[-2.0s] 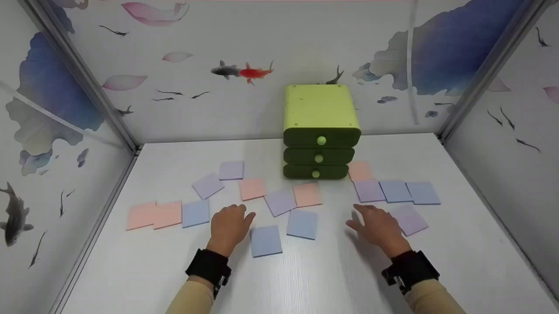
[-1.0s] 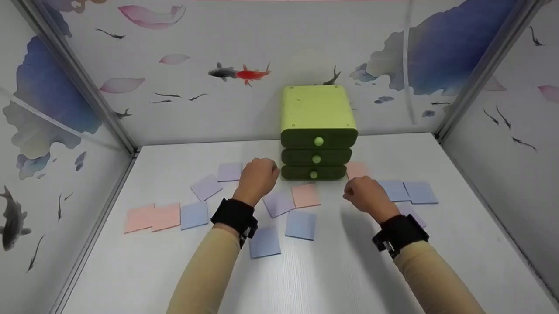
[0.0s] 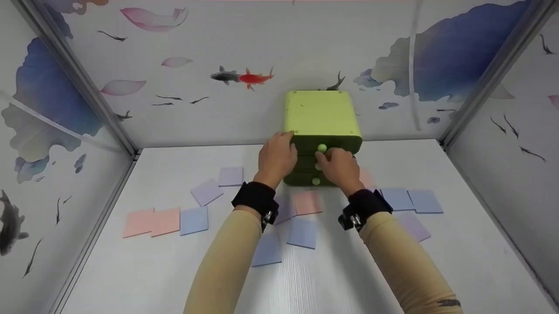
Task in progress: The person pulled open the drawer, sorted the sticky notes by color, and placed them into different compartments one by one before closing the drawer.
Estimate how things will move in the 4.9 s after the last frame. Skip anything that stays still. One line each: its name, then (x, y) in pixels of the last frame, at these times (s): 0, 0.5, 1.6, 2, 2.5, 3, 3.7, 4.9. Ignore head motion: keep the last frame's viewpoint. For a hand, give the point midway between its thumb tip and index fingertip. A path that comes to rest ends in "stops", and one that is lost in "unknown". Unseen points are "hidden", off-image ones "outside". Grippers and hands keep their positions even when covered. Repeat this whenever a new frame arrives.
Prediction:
dark green drawer with round knob: (324, 144) (324, 144) (326, 159) (327, 165) stops
right hand: (324, 161) (325, 156) (332, 182) (332, 192) (333, 198) (331, 200) (368, 213) (412, 231)

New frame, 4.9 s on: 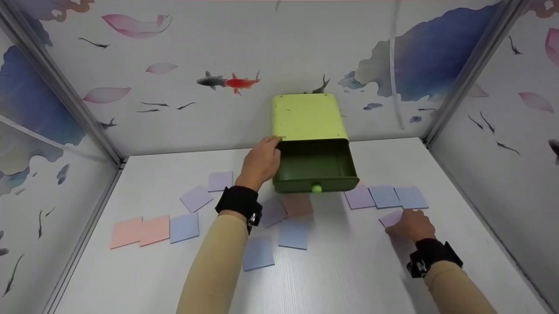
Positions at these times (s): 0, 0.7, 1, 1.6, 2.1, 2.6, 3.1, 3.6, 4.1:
purple sticky note pad: (392, 220) (387, 224) (384, 224) (379, 220) (378, 206) (382, 181) (371, 154) (340, 154) (331, 166)
right hand: (400, 227) (396, 226) (397, 218) (388, 207) (385, 191) (387, 165) (378, 139) (349, 142) (332, 156)

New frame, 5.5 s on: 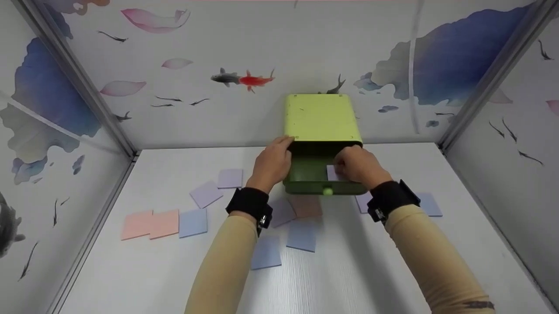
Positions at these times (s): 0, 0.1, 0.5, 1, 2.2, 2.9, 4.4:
right hand: (341, 170) (340, 170) (342, 166) (364, 160) (369, 201) (367, 205) (363, 204)

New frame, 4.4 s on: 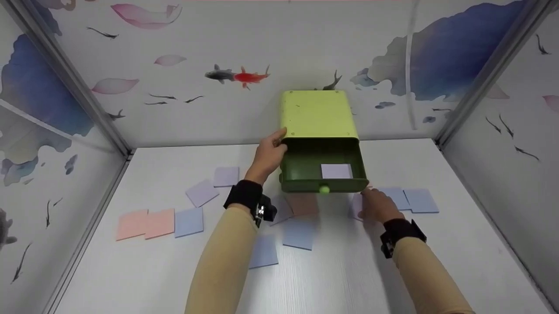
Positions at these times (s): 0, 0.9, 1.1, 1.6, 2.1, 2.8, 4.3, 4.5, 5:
purple sticky note pad: (360, 207) (364, 208) (367, 208) (375, 198) (384, 178) (383, 155) (336, 170) stops
right hand: (360, 201) (370, 198) (372, 196) (380, 182) (390, 165) (390, 143) (342, 165) stops

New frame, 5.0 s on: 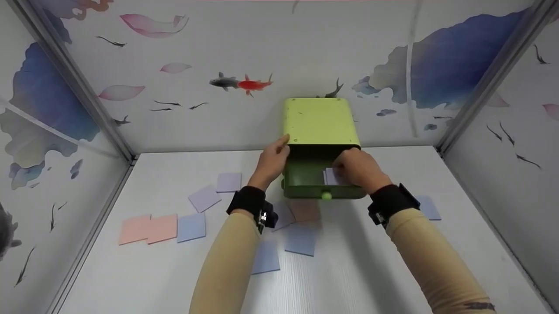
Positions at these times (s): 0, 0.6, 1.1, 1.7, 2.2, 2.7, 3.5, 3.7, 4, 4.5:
left hand: (293, 141) (293, 141) (293, 140) (280, 147) (273, 183) (282, 211) (285, 216) (286, 214) (285, 218) (285, 218)
right hand: (344, 173) (338, 169) (346, 157) (368, 154) (367, 150) (364, 149) (357, 150) stops

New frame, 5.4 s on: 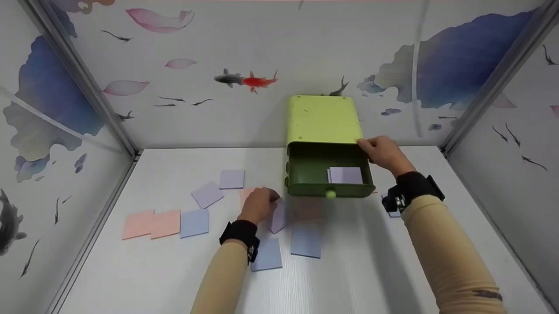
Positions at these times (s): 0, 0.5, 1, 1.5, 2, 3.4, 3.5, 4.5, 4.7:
purple sticky note pad: (277, 215) (272, 208) (267, 196) (266, 171) (284, 148) (314, 173) stops
left hand: (282, 201) (276, 192) (275, 180) (273, 154) (287, 132) (318, 163) (318, 164) (317, 168) (317, 169)

